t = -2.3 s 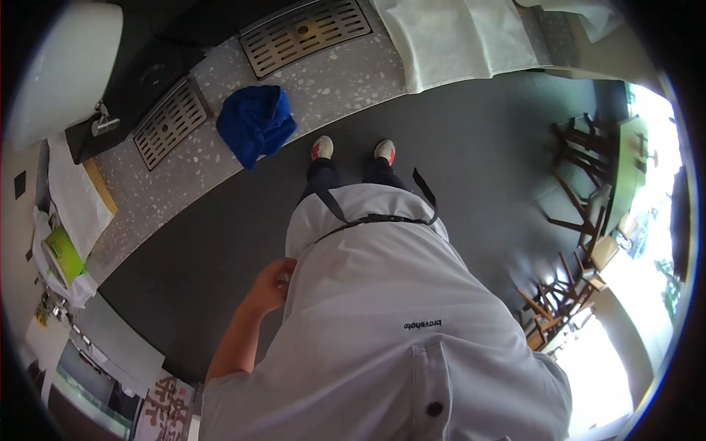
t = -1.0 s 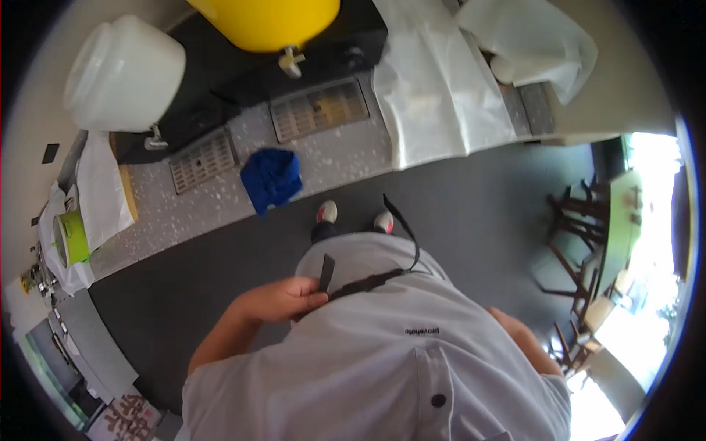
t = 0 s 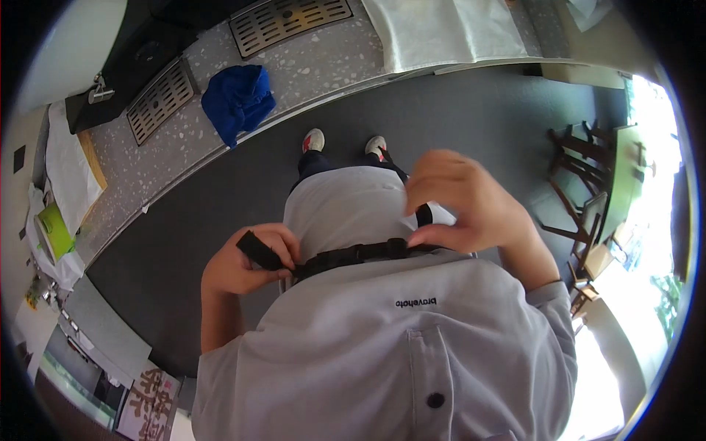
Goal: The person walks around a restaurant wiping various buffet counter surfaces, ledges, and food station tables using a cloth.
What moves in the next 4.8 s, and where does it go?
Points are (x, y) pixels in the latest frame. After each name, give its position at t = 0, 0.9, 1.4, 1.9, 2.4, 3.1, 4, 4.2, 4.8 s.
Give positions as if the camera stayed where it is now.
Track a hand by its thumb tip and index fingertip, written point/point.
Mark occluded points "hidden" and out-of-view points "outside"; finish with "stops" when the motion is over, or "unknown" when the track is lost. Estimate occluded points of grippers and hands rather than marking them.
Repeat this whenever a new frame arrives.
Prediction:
blue cleaning cloth: (237, 101) (237, 101) (237, 101) (237, 101) (237, 101) (221, 123) (188, 149) (167, 172) (112, 240)
left hand: (290, 277)/(290, 268) (304, 286)/(305, 268) (320, 282)/(317, 260) (314, 278)/(311, 265) (262, 162)/(259, 170) (220, 142)/(215, 132) (187, 254)/(191, 250) (192, 266)/(196, 264) (183, 301)/(188, 297)
right hand: (411, 240)/(420, 213) (404, 276)/(405, 245) (369, 273)/(377, 250) (392, 271)/(391, 245) (457, 230)/(459, 224) (317, 191)/(317, 182) (205, 170)/(168, 154) (184, 188)/(149, 177) (116, 245)/(105, 245)

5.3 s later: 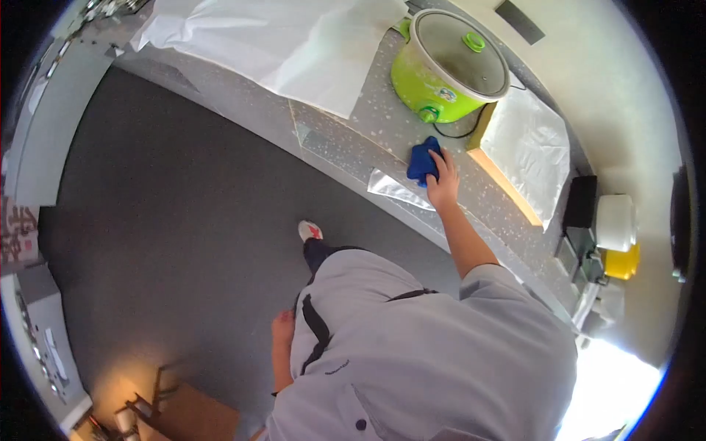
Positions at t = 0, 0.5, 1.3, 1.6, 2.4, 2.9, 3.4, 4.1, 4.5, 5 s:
blue cleaning cloth: (425, 161) (360, 137) (89, 225) (64, 220) (40, 267) (33, 286) (36, 309) (26, 312) (26, 313) (20, 299)
left hand: (292, 312)/(292, 311) (228, 287)/(230, 287) (121, 285)/(126, 286) (108, 288)/(109, 286) (85, 314)/(87, 314) (68, 326)/(70, 325) (67, 340)/(70, 340) (59, 350)/(60, 350) (54, 348)/(55, 348) (32, 328)/(31, 328)
right hand: (433, 174)/(434, 152) (366, 148)/(364, 127) (88, 210)/(89, 212) (61, 203)/(64, 213) (39, 260)/(40, 264) (33, 281)/(33, 284) (35, 305)/(36, 307) (25, 309)/(26, 309) (27, 313)/(26, 311) (23, 301)/(21, 297)

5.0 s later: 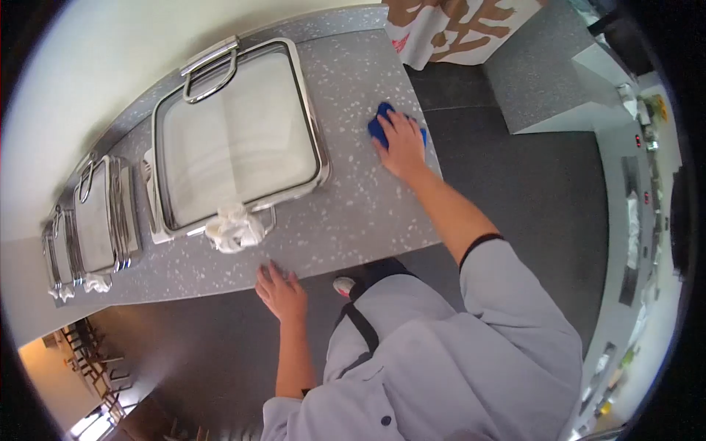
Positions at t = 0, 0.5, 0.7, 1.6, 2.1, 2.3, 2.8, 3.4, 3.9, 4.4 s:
blue cleaning cloth: (389, 126) (348, 62) (373, 122) (247, 257) (226, 256) (201, 267) (173, 286) (259, 325) (268, 247) (268, 234)
left hand: (289, 275)/(271, 263) (292, 275)/(274, 259) (292, 275)/(273, 257) (272, 290)/(251, 263) (236, 284)/(223, 261) (205, 290)/(194, 272) (168, 296)/(158, 278) (210, 325)/(214, 322) (209, 289)/(195, 288) (243, 269)/(246, 264)
right hand: (376, 142)/(382, 117) (339, 75)/(336, 57) (371, 144)/(361, 121) (260, 284)/(250, 259) (233, 280)/(221, 256) (209, 291)/(195, 267) (180, 301)/(168, 288) (257, 321)/(262, 317) (258, 248)/(264, 240) (261, 233)/(265, 225)

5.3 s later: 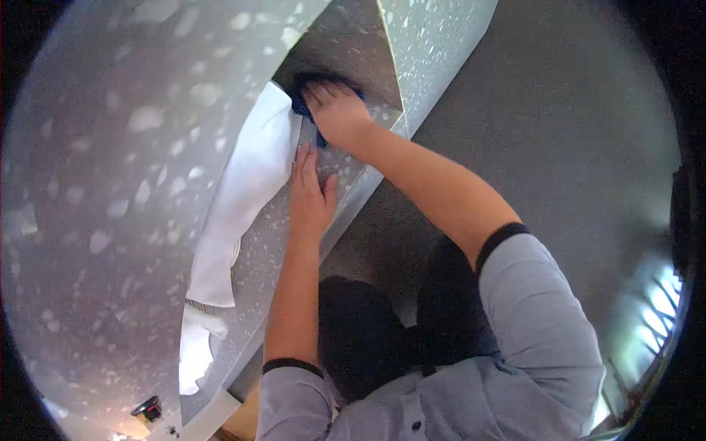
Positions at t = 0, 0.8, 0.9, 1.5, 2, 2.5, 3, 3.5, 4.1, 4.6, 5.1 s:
blue cleaning cloth: (318, 99) (321, 152) (303, 179) (325, 194) (308, 205) (284, 241) (291, 200) (286, 208) (270, 244) (267, 222) (237, 303)
left hand: (330, 176)/(314, 149) (314, 178)/(307, 154) (295, 210)/(285, 187) (299, 200)/(288, 179) (283, 210)/(270, 193) (269, 240)/(252, 223) (277, 227)/(273, 213) (266, 228)/(262, 216) (242, 263)/(235, 252) (295, 224)/(276, 216) (241, 297)/(228, 292)
right hand: (315, 111)/(309, 91) (313, 189)/(311, 168) (297, 216)/(290, 195) (306, 203)/(294, 181) (286, 217)/(274, 197) (274, 243)/(265, 230) (287, 229)/(271, 214) (275, 237)/(269, 220) (258, 271)/(239, 258) (309, 224)/(288, 199) (277, 271)/(257, 256)

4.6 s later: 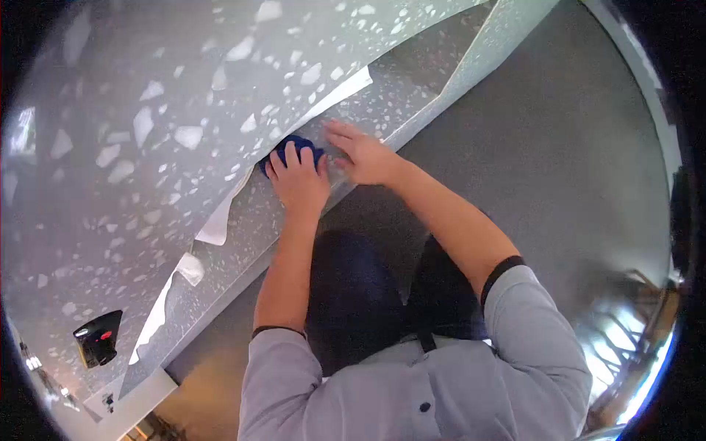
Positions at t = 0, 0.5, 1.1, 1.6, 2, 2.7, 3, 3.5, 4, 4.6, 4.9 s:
blue cleaning cloth: (295, 153) (221, 246) (222, 249) hidden hidden (226, 276) (219, 272) (215, 273) (212, 269) (195, 301) (178, 310)
left hand: (323, 162)/(306, 150) (228, 240)/(213, 233) (229, 245)/(216, 238) (244, 270)/(230, 256) (240, 281)/(225, 259) (236, 292)/(222, 264) (229, 296)/(220, 271) (224, 286)/(213, 261) (221, 278)/(208, 255) (198, 297)/(187, 282) (185, 318)/(174, 307)
right hand: (338, 164)/(326, 135) (290, 206)/(272, 186) (298, 197)/(282, 185) (338, 278)/(328, 262) (421, 362)/(419, 345) (277, 365)/(277, 348) (206, 317)/(206, 298) (196, 286)/(199, 269) (203, 279)/(200, 261) (184, 301)/(182, 288) (198, 292)/(190, 280)

